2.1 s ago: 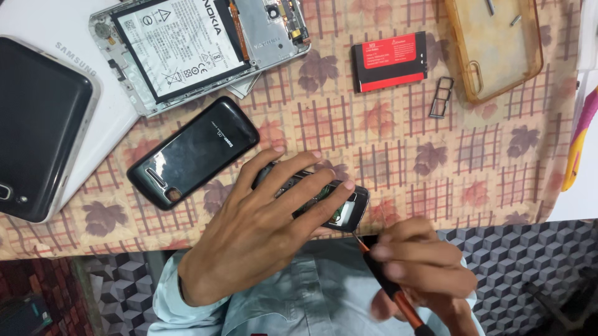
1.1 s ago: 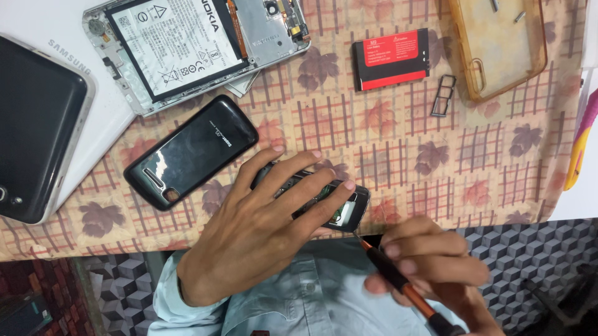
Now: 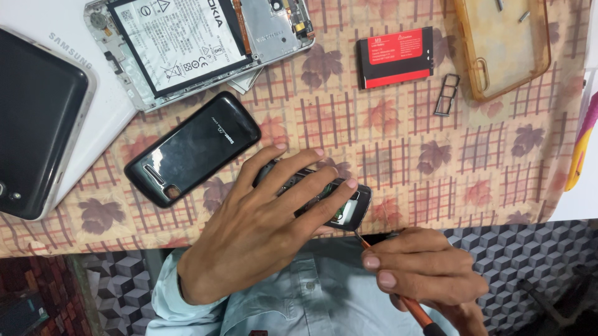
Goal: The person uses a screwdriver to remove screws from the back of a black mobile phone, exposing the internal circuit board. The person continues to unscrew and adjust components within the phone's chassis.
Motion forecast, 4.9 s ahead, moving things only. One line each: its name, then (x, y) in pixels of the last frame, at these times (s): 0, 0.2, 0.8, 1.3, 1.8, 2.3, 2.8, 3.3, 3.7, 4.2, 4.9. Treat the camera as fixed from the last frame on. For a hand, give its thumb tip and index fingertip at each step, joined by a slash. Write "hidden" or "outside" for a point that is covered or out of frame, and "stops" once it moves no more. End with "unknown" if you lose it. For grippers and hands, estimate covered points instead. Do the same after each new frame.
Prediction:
orange and black screwdriver: (404, 298) (383, 301) (388, 293) (385, 296) (401, 271) (403, 255) (420, 248) (413, 246) (418, 249) (433, 230) (425, 237)
small black phone with exposed circuit board: (314, 194) (312, 194) (314, 193) (313, 193) (312, 191) (321, 183) stops
left hand: (322, 222)/(349, 191) (323, 224)/(349, 190) (313, 218)/(348, 190) (315, 217)/(346, 189) (316, 211)/(342, 173) (338, 211)/(345, 163) (329, 206)/(344, 160) stops
right hand: (397, 302)/(395, 279) (371, 288)/(383, 282) (377, 299)/(384, 270) (355, 277)/(392, 269) (421, 292)/(389, 247) (397, 268)/(413, 251) (405, 230)/(460, 254) (370, 249)/(436, 269) (378, 240)/(429, 223) (390, 223)/(489, 247) (377, 225)/(423, 211)

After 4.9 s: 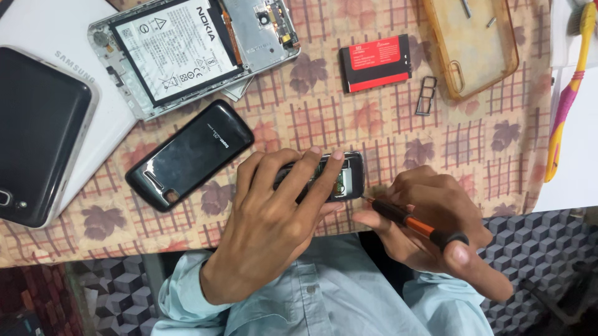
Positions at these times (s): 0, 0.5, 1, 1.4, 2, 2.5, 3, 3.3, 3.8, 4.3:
orange and black screwdriver: (411, 222) (402, 233) (404, 228) (408, 237) (407, 230) (407, 236) (410, 228) (407, 235) (416, 225) (419, 224)
right hand: (367, 216)/(407, 199) (366, 221)/(419, 233) (391, 211)/(406, 200) (364, 240)/(411, 221) (378, 238)/(446, 260) (375, 226)/(438, 245) (366, 228)/(446, 235) (380, 241)/(439, 251) (394, 219)/(462, 224) (389, 220)/(464, 231)

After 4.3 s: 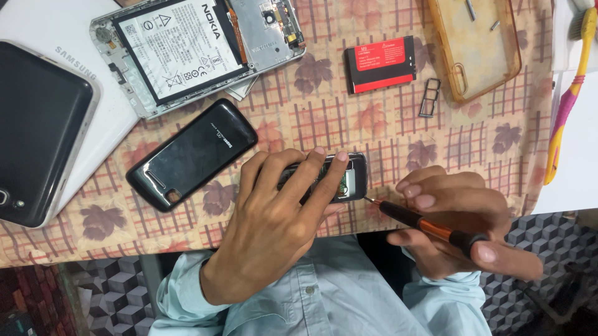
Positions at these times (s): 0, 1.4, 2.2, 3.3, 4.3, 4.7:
orange and black screwdriver: (421, 223) (476, 205) (441, 222) (415, 235) (416, 228) (409, 227)
left hand: (321, 203)/(336, 159) (348, 217)/(359, 177) (336, 214)/(336, 163) (333, 210)/(334, 160) (325, 208)/(331, 158) (330, 209)/(332, 158)
right hand: (391, 219)/(466, 230) (455, 204)/(564, 213) (436, 227)/(513, 229) (384, 235)/(449, 261) (437, 234)/(411, 203) (393, 240)/(432, 235)

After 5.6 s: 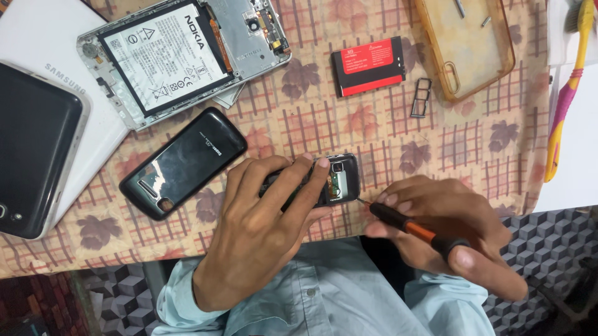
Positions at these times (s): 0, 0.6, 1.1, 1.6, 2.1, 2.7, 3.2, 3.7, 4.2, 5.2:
orange and black screwdriver: (408, 225) (399, 237) (400, 226) (418, 229) (409, 240) (392, 236) (396, 233) (407, 228) stops
left hand: (322, 214)/(321, 165) (318, 213)/(319, 164) (320, 215)/(320, 166) (320, 214)/(320, 165) (322, 213)/(320, 165) (320, 212)/(319, 165) (319, 214)/(320, 166) (310, 212)/(319, 164) stops
right hand: (379, 230)/(430, 215) (370, 244)/(425, 252) (391, 238)/(437, 228) (406, 233)/(473, 230) (425, 263)/(441, 256) (372, 236)/(421, 257) (414, 252)/(397, 225) (384, 214)/(405, 197) (376, 239)/(442, 252) (397, 221)/(433, 213)

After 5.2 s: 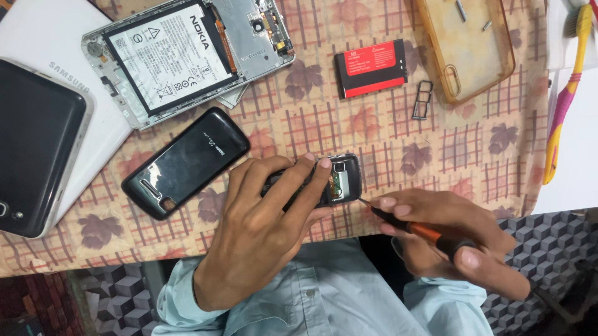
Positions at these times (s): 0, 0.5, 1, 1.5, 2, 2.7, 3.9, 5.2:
orange and black screwdriver: (412, 227) (412, 233) (416, 230) (418, 231) (407, 251) (399, 258) (403, 233) (421, 216)
left hand: (314, 214)/(322, 165) (315, 216)/(322, 165) (322, 213)/(322, 164) (309, 214)/(321, 164) (313, 214)/(321, 164) (303, 209)/(321, 167) (315, 214)/(322, 165) (320, 216)/(322, 166)
right hand: (399, 221)/(436, 213) (396, 239)/(443, 244) (407, 228)/(451, 228) (479, 249)/(411, 222) (442, 274)/(401, 234) (439, 299)/(386, 241) (370, 231)/(437, 245) (401, 219)/(458, 217)

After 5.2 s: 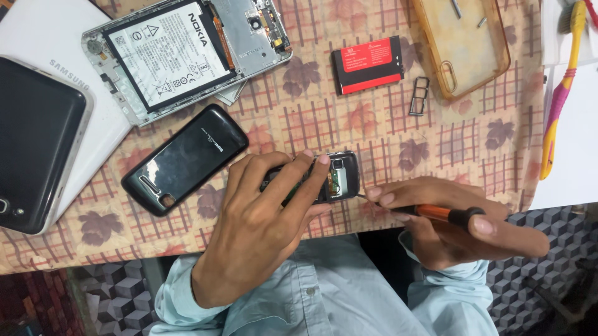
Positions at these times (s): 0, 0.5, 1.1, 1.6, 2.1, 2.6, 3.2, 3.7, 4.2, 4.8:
orange and black screwdriver: (420, 210) (415, 214) (413, 214) (416, 226) (414, 226) (405, 228) (405, 222) (404, 230) (399, 247) (405, 231)
right hand: (400, 214)/(457, 210) (386, 218)/(432, 207) (378, 220)/(451, 226) (472, 238)/(403, 224) (415, 229)/(448, 217) (420, 245)/(436, 229) (387, 215)/(436, 222) (379, 233)/(438, 238) (356, 232)/(388, 214) (362, 232)/(413, 221)

